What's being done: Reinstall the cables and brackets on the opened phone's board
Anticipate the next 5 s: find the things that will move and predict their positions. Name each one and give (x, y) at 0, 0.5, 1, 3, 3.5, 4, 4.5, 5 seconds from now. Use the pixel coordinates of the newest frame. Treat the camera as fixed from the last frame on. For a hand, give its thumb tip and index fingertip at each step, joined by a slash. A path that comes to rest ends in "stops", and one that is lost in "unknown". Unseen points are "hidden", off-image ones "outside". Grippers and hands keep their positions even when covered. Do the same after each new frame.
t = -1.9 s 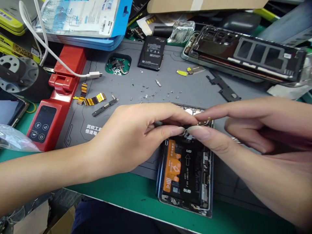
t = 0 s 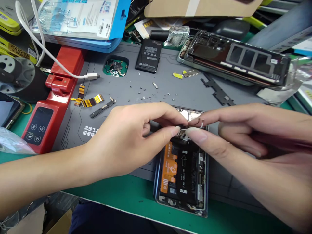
thin white antenna cable: (188, 128) (191, 135) (181, 131) (182, 130) (180, 127) (183, 131) stops
purple precision screwdriver: (285, 141) (285, 143) (279, 161) hidden (253, 138) (274, 156) (260, 155) (270, 142)
left hand: (168, 128)/(185, 131) (175, 129)/(189, 131) (176, 123)/(179, 130) (166, 120)/(175, 119) (167, 123)/(173, 123) (175, 131)/(179, 131) (172, 129)/(178, 130) (176, 137)/(179, 127)
right hand: (199, 132)/(202, 126) (199, 137)/(203, 124) (189, 143)/(190, 133) unknown

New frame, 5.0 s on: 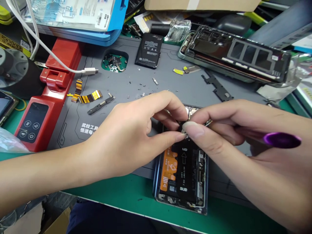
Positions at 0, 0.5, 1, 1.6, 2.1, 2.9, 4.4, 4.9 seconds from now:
thin white antenna cable: (184, 129) (183, 126) (185, 127) (184, 125) (186, 126) (192, 129) (195, 131) (195, 130)
purple precision screwdriver: (273, 138) (282, 142) (282, 140) (285, 146) (285, 143) (284, 136) hidden (283, 122)
left hand: (176, 134)/(179, 124) (170, 131)/(178, 123) (173, 132)/(178, 127) (171, 129)/(179, 128) (171, 127)/(177, 128) (173, 130)/(181, 132) (171, 131)/(184, 135) (174, 129)/(192, 134)
right hand: (186, 136)/(189, 128) (190, 132)/(194, 127) (198, 126)/(202, 120) (189, 133)/(191, 128) (190, 131)/(193, 126) (182, 122)/(193, 116) unknown

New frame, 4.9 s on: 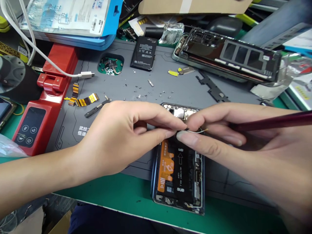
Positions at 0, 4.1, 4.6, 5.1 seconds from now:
thin white antenna cable: (190, 131) (184, 128) (186, 132) (186, 134)
purple precision screwdriver: (273, 122) (272, 122) (273, 132) (271, 144)
left hand: (169, 131)/(186, 135) (164, 132)/(170, 141) (161, 132)/(170, 141) (160, 132)/(171, 142)
right hand: (188, 121)/(194, 121) (179, 136)/(185, 127) (178, 134)/(188, 125) (180, 139)/(183, 130)

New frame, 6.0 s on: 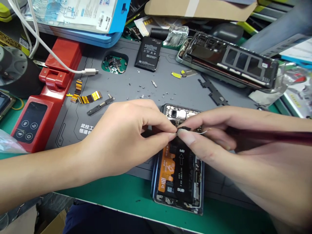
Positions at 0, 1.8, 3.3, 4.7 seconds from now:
thin white antenna cable: (188, 130) (186, 124) (187, 126) (187, 129)
purple precision screwdriver: (275, 136) hidden (284, 162) (291, 125)
left hand: (165, 132)/(173, 141) (162, 128)/(169, 134) (165, 132)/(170, 138) (168, 131)/(174, 140)
right hand: (173, 133)/(181, 123) (205, 127)/(200, 121) (193, 133)/(198, 128) (194, 124)/(197, 124)

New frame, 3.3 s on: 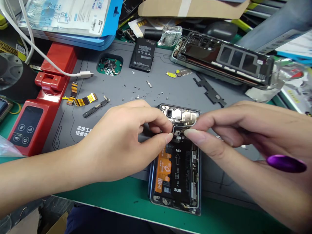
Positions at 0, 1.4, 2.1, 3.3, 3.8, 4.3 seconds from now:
thin white antenna cable: (182, 126) (182, 129) (184, 133) (188, 132) (189, 133) (189, 135)
purple precision screwdriver: (278, 160) (283, 123) (282, 135) hidden hidden (283, 131)
left hand: (160, 132)/(165, 139) (162, 131)/(169, 140) (163, 133)/(170, 141) (163, 133)/(175, 139) (165, 133)/(176, 140) (165, 133)/(177, 142)
right hand: (188, 132)/(194, 127) (188, 124)/(193, 123) (196, 130)/(196, 128) unknown

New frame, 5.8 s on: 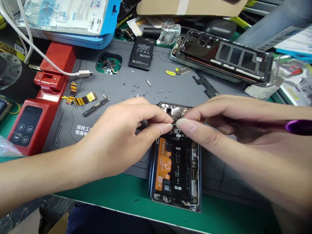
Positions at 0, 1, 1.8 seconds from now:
purple precision screwdriver: (273, 125) (268, 116) hidden
left hand: (165, 125)/(168, 131) (163, 127)/(165, 135) (157, 147)/(154, 144)
right hand: (177, 126)/(183, 122) (184, 119)/(184, 118) (202, 117)/(194, 119)

